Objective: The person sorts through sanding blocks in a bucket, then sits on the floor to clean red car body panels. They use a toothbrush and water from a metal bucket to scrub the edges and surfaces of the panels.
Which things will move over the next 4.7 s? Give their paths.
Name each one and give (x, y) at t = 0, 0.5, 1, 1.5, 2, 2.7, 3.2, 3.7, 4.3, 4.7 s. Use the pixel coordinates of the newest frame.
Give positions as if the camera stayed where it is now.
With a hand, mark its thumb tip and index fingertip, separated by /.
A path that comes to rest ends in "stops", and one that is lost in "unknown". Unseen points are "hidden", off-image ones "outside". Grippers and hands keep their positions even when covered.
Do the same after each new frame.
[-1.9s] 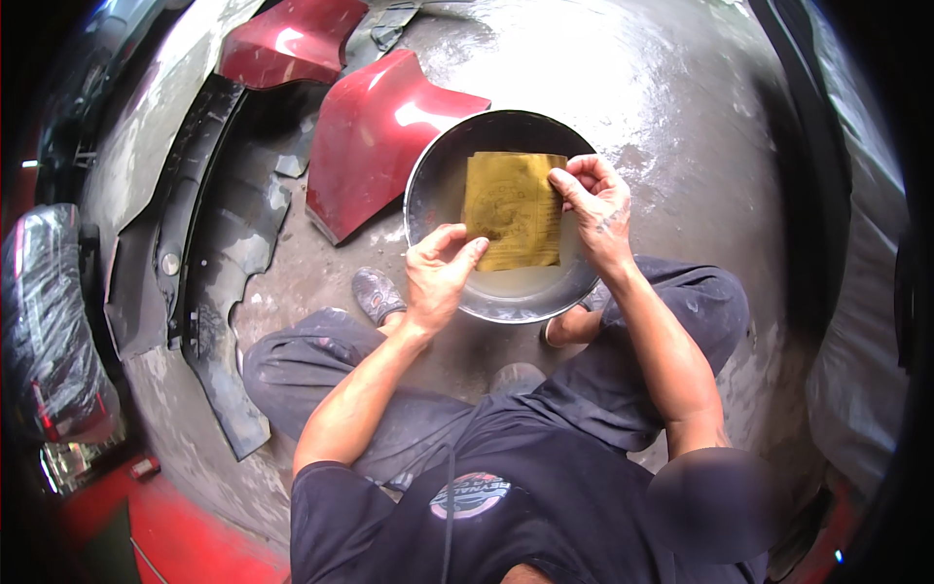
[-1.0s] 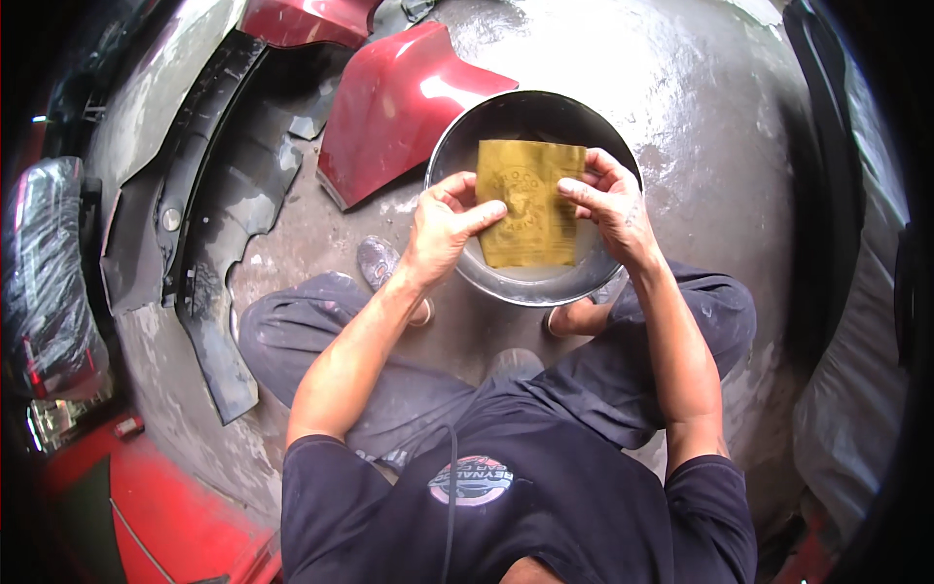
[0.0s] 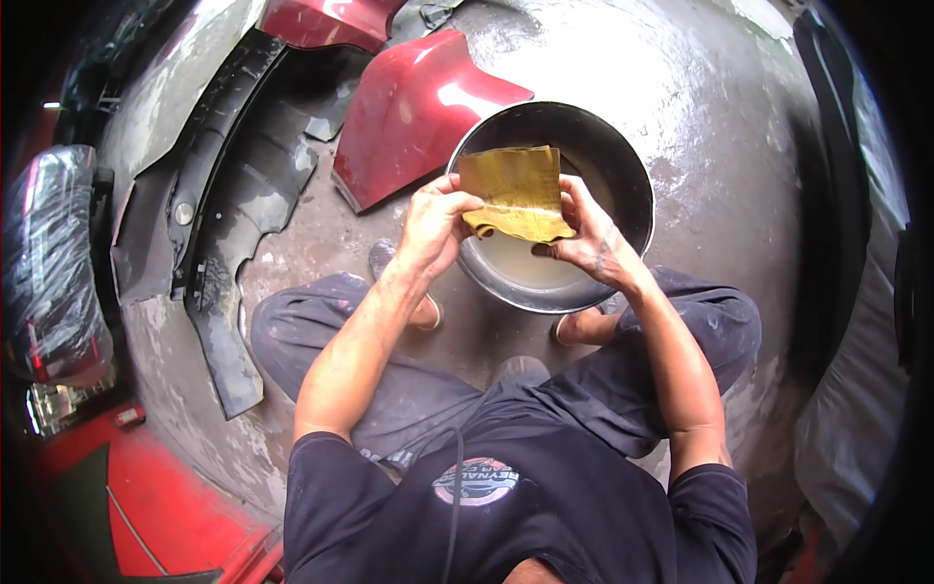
yellow and black sandpaper sheet: (514, 193) (542, 191) (561, 200) (546, 244) (538, 228) (553, 166) (592, 170) (583, 171) (574, 169) (577, 160)
red car body panel: (412, 114) (412, 114) (412, 114) (412, 114) (424, 30) (282, 67) (426, 145) (435, 149) (426, 149) (423, 140)
left hand: (480, 201)/(484, 178) (515, 202)/(516, 186) (391, 113)/(386, 112) (461, 155)/(463, 120) (367, 79)/(356, 81) (143, 96)/(157, 87) (287, 137)/(299, 125) (336, 166)/(334, 147) (345, 174)/(354, 166) (355, 178)/(375, 174)
right hand: (545, 234)/(543, 185) (558, 208)/(557, 189) (578, 218)/(578, 199) (572, 251)/(569, 244) (566, 242)/(562, 234) (560, 184)/(558, 166) (595, 186)/(582, 168) (574, 204)/(571, 175) (570, 192)/(565, 168) (583, 175)/(570, 159)

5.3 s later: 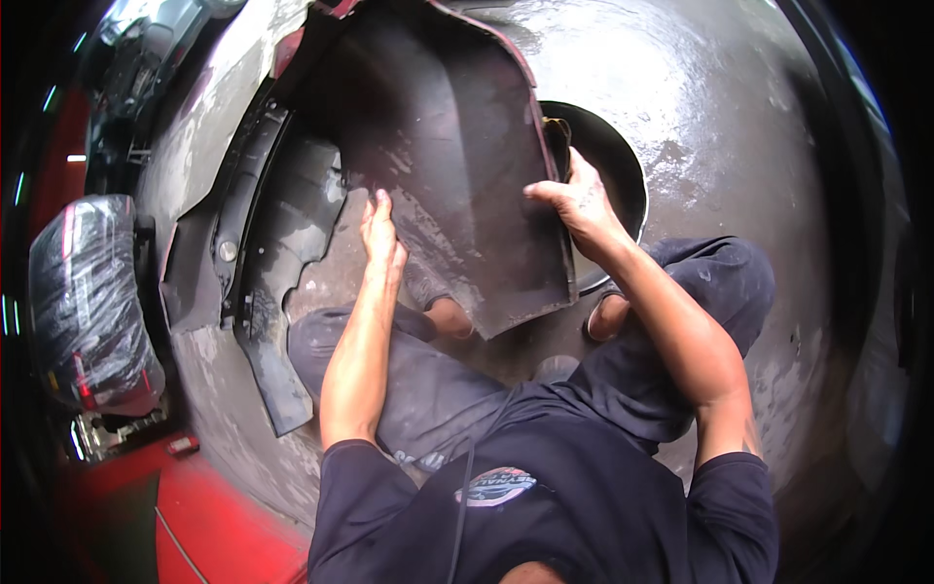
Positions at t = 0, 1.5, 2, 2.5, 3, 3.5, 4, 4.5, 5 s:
yellow and black sandpaper sheet: (558, 146) (543, 109) (641, 96) (699, 94) (594, 151) (600, 144) (610, 135) (622, 122) (270, 184)
red car body panel: (445, 161) (305, 245) (316, 229) (363, 212) (419, 213) (401, 213) (395, 226) (397, 200) (398, 219)
metal bucket: (591, 182) (552, 203) (586, 173) (606, 156) stops
purple cloth: hidden hidden hidden hidden hidden hidden hidden (573, 159) (300, 227)
left hand: (381, 192)/(386, 181) (257, 229)/(256, 238) (276, 213)/(275, 222) (336, 188)/(335, 193) (419, 202)/(406, 207) (389, 211)/(395, 216) (363, 227)/(378, 223) (370, 204)/(377, 201) (367, 231)/(376, 219)
right hand: (537, 186)/(534, 155) (561, 117)/(546, 105) (650, 120)/(638, 109) (707, 101)/(708, 90) (607, 153)/(597, 149) (623, 181)/(617, 171) (624, 195)/(626, 188) (620, 117)/(616, 97) (264, 158)/(262, 139)

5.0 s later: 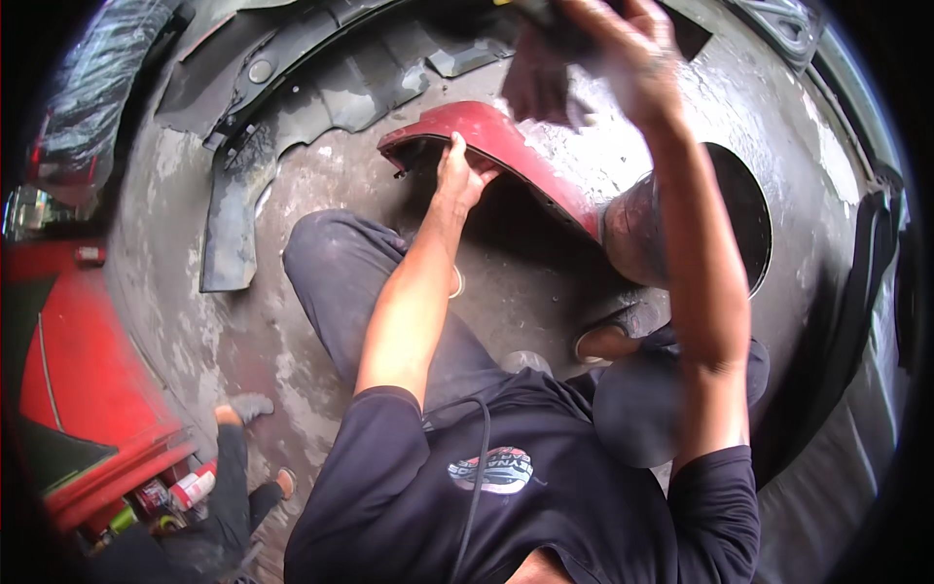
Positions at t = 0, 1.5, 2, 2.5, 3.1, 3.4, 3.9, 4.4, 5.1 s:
yellow and black sandpaper sheet: (547, 18) (721, 186) (687, 202) (691, 196) (691, 196) (691, 196) (691, 196) hidden hidden
red car body panel: (489, 142) (518, 158) (539, 173) (537, 173) (533, 166) (532, 162) (514, 148) (499, 148) (483, 136)
purple cloth: (543, 80) (703, 193) (655, 225) (655, 225) (655, 225) (655, 225) hidden hidden hidden
toothbrush: hidden hidden hidden hidden hidden hidden hidden (717, 183) (532, 181)
left hand: (459, 131)/(469, 127) (501, 155)/(503, 157) (496, 161)/(497, 158) (497, 162)/(492, 154) (500, 165)/(488, 154) (501, 166)/(485, 153) (508, 167)/(496, 157) (473, 137)/(481, 143) (459, 131)/(460, 134)
right hand: outside (730, 196)/(735, 181) (687, 190)/(686, 180) (678, 257)/(677, 255) (660, 276)/(660, 273) (648, 269)/(649, 264) (664, 273)/(664, 267) (733, 214)/(722, 191) (543, 194)/(537, 179)

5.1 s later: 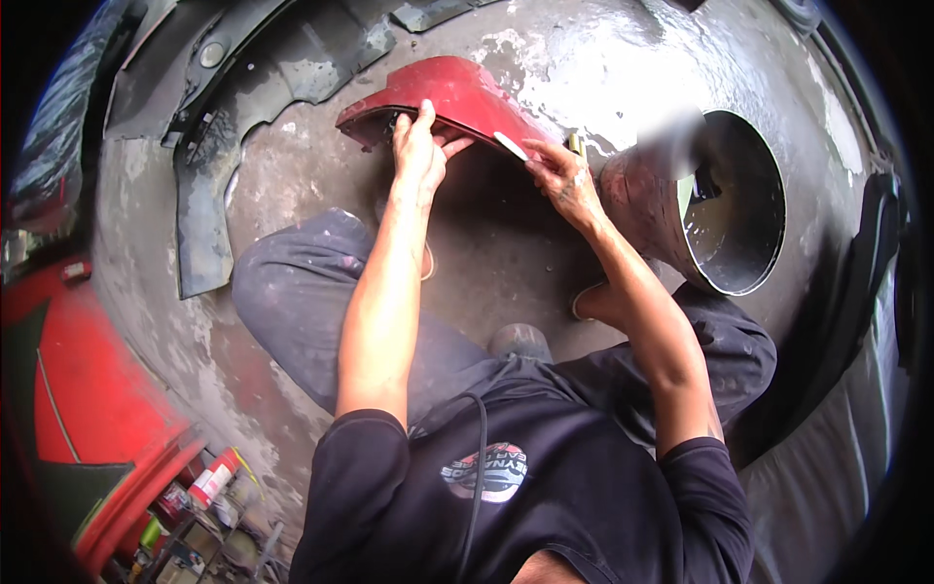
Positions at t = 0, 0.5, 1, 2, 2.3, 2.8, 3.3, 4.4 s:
red car body panel: (455, 102) (450, 97) (459, 101) (460, 101) (461, 98) (402, 87) (416, 75) (472, 106)
toothbrush: (517, 150) (518, 157) (546, 184) (528, 158) (457, 124) (395, 103) (358, 118) (532, 174)
left hand: (426, 100)/(427, 101) (428, 99)/(435, 102) (426, 99)/(434, 100) (425, 101)/(432, 100) (414, 106)/(437, 102) (419, 107)/(445, 96) (452, 111)/(456, 106) (503, 118)/(497, 129)
right hand: (529, 164)/(521, 147) (523, 166)/(518, 153) (568, 220)/(553, 192) (554, 179)/(544, 163) (513, 159)/(485, 132) (427, 110)/(424, 110) (385, 99)/(387, 103) (551, 198)/(556, 195)

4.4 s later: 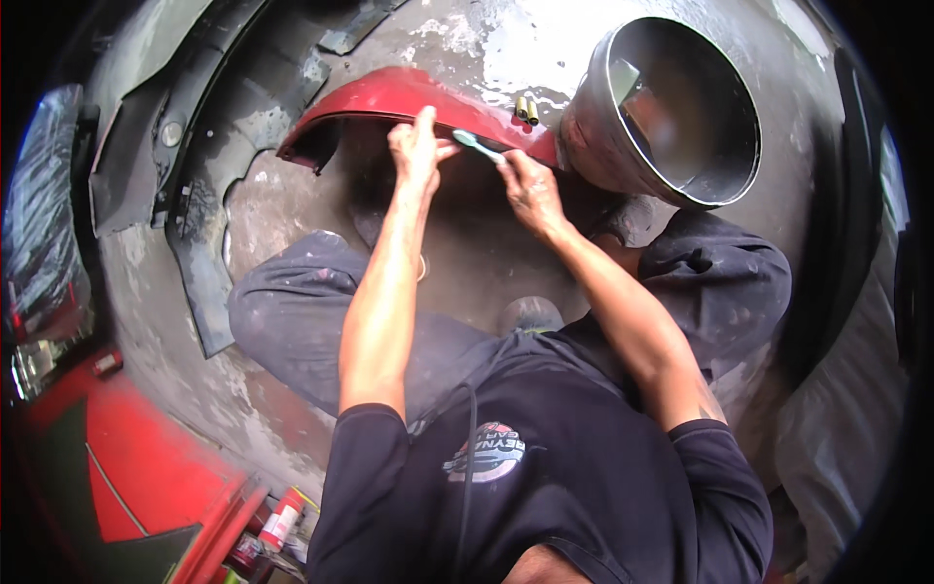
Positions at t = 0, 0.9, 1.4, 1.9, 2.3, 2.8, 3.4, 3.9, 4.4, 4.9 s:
red car body panel: (401, 105) (392, 108) (393, 98) (391, 100) (398, 99) (412, 91) (398, 89) (389, 88) (390, 103) (405, 153)
toothbrush: (480, 147) (539, 138) (494, 124) (475, 117) (499, 129) (549, 151) (497, 122) (433, 128) (552, 153) (552, 142)
left hand: (432, 106)/(434, 117) (435, 80)/(437, 99) (440, 75)/(445, 89) (436, 77)/(439, 92) (437, 80)/(436, 96) (440, 76)/(440, 90) (436, 74)/(436, 88) (439, 73)/(444, 89) (441, 83)/(446, 98) (409, 150)/(409, 150)
right hand: (506, 164)/(510, 160) (518, 156)/(516, 165) (489, 148)/(487, 159) (488, 144)/(485, 148) (506, 151)/(501, 156) (533, 159)/(528, 164) (490, 147)/(488, 148) (444, 138)/(442, 144) (542, 165)/(534, 171) (550, 162)/(552, 170)

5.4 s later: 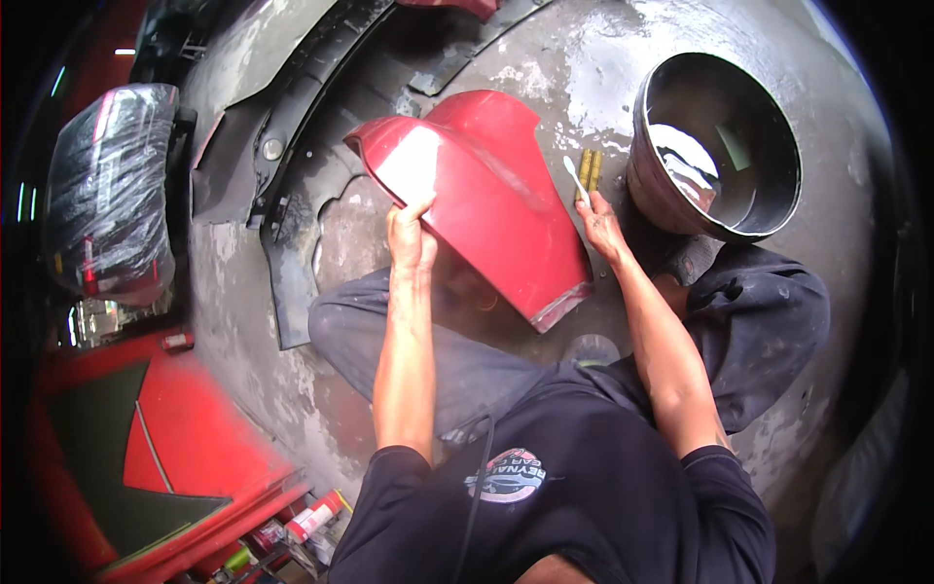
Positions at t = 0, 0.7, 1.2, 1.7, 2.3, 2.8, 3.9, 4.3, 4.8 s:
red car body panel: (482, 197) (446, 94) (504, 144) (510, 178) (522, 167) (542, 147) (539, 154) (539, 161) (529, 168)
toothbrush: (576, 180) (430, 122) (432, 138) (714, 107) (527, 95) (488, 202) (493, 181) (485, 238) (537, 227)
left hand: (424, 196)/(422, 180) (475, 204)/(481, 197) (531, 272)/(479, 232) (457, 253)/(441, 221) (462, 197)/(457, 189) (478, 221)/(467, 217) (478, 239)/(474, 223) (454, 223)/(468, 218) (467, 225)/(460, 215)
right hand: (578, 203)/(579, 206) (465, 164)/(470, 155) (458, 173)/(464, 166) (716, 131)/(712, 135) (529, 137)/(523, 144) (514, 207)/(508, 202) (500, 190)/(492, 187) (517, 230)/(516, 228) (544, 217)/(548, 214)

